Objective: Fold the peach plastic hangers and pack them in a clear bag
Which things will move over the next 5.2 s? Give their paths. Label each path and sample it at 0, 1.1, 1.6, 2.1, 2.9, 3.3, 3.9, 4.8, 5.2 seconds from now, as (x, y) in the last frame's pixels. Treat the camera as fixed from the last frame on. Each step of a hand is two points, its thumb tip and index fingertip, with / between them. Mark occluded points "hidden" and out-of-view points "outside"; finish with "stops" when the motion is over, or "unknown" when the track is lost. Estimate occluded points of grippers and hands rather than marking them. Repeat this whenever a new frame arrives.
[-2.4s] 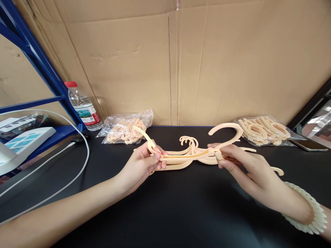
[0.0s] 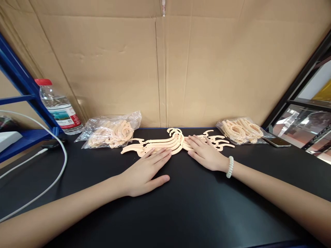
peach folding plastic hanger: (183, 146) (181, 145) (181, 145) (181, 145) (182, 143) (195, 123) (193, 126) (180, 145) (180, 145)
left hand: (167, 179)/(176, 156) (162, 176)/(171, 174) (156, 166)/(163, 159) (155, 165)/(163, 159) (154, 163)/(165, 159) (152, 161)/(153, 164) (140, 149)/(139, 136) (155, 159)/(162, 155) (152, 156)/(159, 153)
right hand: (189, 151)/(185, 140) (195, 170)/(185, 168) (195, 171)/(185, 169) (202, 155)/(195, 150) (201, 148)/(202, 152) (210, 136)/(210, 136) (208, 141)/(207, 140) (202, 153)/(197, 152) (217, 140)/(211, 144)

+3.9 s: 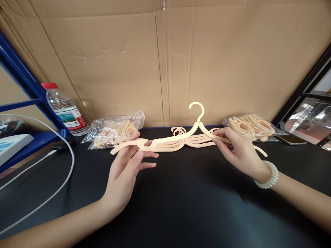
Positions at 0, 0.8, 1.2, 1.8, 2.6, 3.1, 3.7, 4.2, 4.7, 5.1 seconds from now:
peach folding plastic hanger: (198, 125) (184, 145) (184, 145) (184, 145) (187, 147) (186, 183) (192, 181) (188, 184) (187, 184) (184, 185)
left hand: (143, 150)/(142, 136) (159, 160)/(166, 156) (156, 157)/(163, 153) (154, 154)/(160, 153) (160, 155)/(163, 154) (175, 162)/(174, 166) (185, 172)/(182, 172) (185, 173)/(184, 173) (184, 173)/(183, 175) (183, 171)/(181, 173)
right hand: (215, 140)/(213, 139) (208, 153)/(202, 152) (224, 140)/(217, 143) (217, 143)/(209, 143) (219, 133)/(212, 131) (194, 159)/(193, 159) (187, 167)/(187, 173) (188, 169)/(188, 175) (191, 165)/(189, 176) (187, 171)/(186, 173)

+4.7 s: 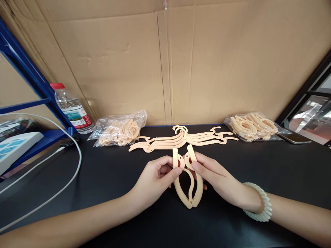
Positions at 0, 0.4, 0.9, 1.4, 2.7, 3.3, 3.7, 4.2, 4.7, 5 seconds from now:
peach folding plastic hanger: (187, 179) (185, 180) (185, 183) (182, 186) (175, 175) stops
left hand: (185, 168)/(184, 171) (183, 167)/(182, 169) (184, 171)/(183, 161) (178, 171)/(183, 165) (177, 199)/(186, 166) (168, 169)/(176, 154) (162, 159)/(170, 155) (161, 160)/(168, 156) (161, 157)/(163, 146) (161, 157)/(162, 149)
right hand: (191, 161)/(189, 171) (187, 167)/(186, 169) (187, 165)/(177, 168) (187, 169)/(183, 158) (196, 170)/(185, 170) (198, 172)/(185, 171) (198, 173)/(186, 171) (198, 172)/(187, 170) (207, 152)/(198, 140) (206, 151)/(199, 146)

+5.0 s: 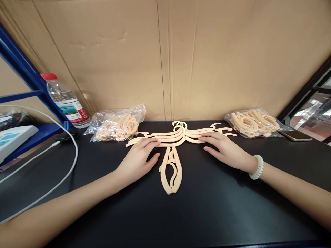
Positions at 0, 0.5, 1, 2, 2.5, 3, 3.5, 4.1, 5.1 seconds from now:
peach folding plastic hanger: (185, 138) (187, 138) (201, 116) (188, 132) (182, 127) (182, 127) (181, 128) (183, 127) (186, 166)
left hand: (159, 153)/(161, 144) (159, 153)/(161, 144) (153, 147)/(154, 139) (164, 156)/(166, 146) (160, 150)/(160, 140) (160, 151)/(160, 140) (160, 151)/(161, 140) (159, 148)/(159, 138) (166, 151)/(164, 157)
right hand: (206, 147)/(198, 142) (205, 144)/(204, 147) (216, 130)/(213, 128) (209, 143)/(199, 139) (216, 136)/(211, 135) (223, 134)/(218, 134) (216, 137)/(209, 134) (215, 133)/(213, 125) (205, 149)/(203, 134)

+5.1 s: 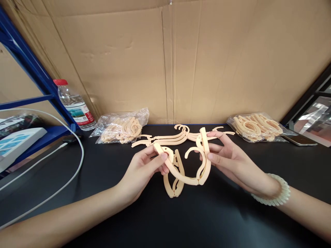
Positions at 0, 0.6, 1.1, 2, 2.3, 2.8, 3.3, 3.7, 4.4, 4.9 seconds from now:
peach folding plastic hanger: (189, 169) (192, 176) (189, 176) (188, 173) (189, 176) (186, 179) (188, 185) (186, 176) (199, 166) (195, 169)
left hand: (170, 154)/(168, 159) (180, 166)/(178, 168) (184, 169)/(184, 168) (184, 171)/(183, 170) (185, 172)/(181, 170) (183, 169)/(178, 172) (187, 175)/(184, 177) (183, 168)/(182, 166) (178, 179)/(184, 165) (177, 194)/(192, 183)
right hand: (208, 153)/(206, 138) (198, 176)/(186, 160) (199, 184)/(186, 153) (200, 189)/(183, 161) (203, 179)/(189, 156) (202, 190)/(187, 159) (203, 211)/(185, 160) (199, 190)/(181, 161) (202, 159)/(191, 154) (201, 177)/(190, 164)

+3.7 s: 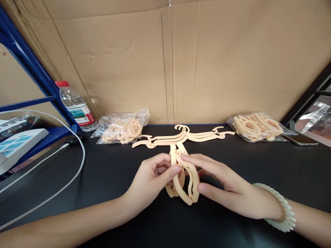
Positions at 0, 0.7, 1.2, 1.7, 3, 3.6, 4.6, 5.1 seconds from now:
peach folding plastic hanger: (173, 179) (174, 175) (175, 172) (174, 170) (172, 169) stops
peach folding plastic hanger: (186, 176) (199, 166) (195, 169) (194, 167) stops
peach folding plastic hanger: (187, 138) (187, 138) (187, 138) (187, 138) (187, 138) (188, 140) (193, 129) (205, 117)
left hand: (183, 168)/(182, 166) (178, 179)/(184, 165) (177, 193)/(192, 182) (180, 190)/(191, 177) (163, 156)/(165, 145) (163, 157)/(165, 146) (158, 150)/(162, 139) (162, 153)/(163, 149)
right hand: (199, 190)/(181, 161) (202, 159)/(191, 154) (201, 177)/(190, 164) (199, 178)/(189, 163) (210, 148)/(203, 141) (208, 146)/(205, 146) (212, 138)/(211, 140) (223, 132)/(223, 132)

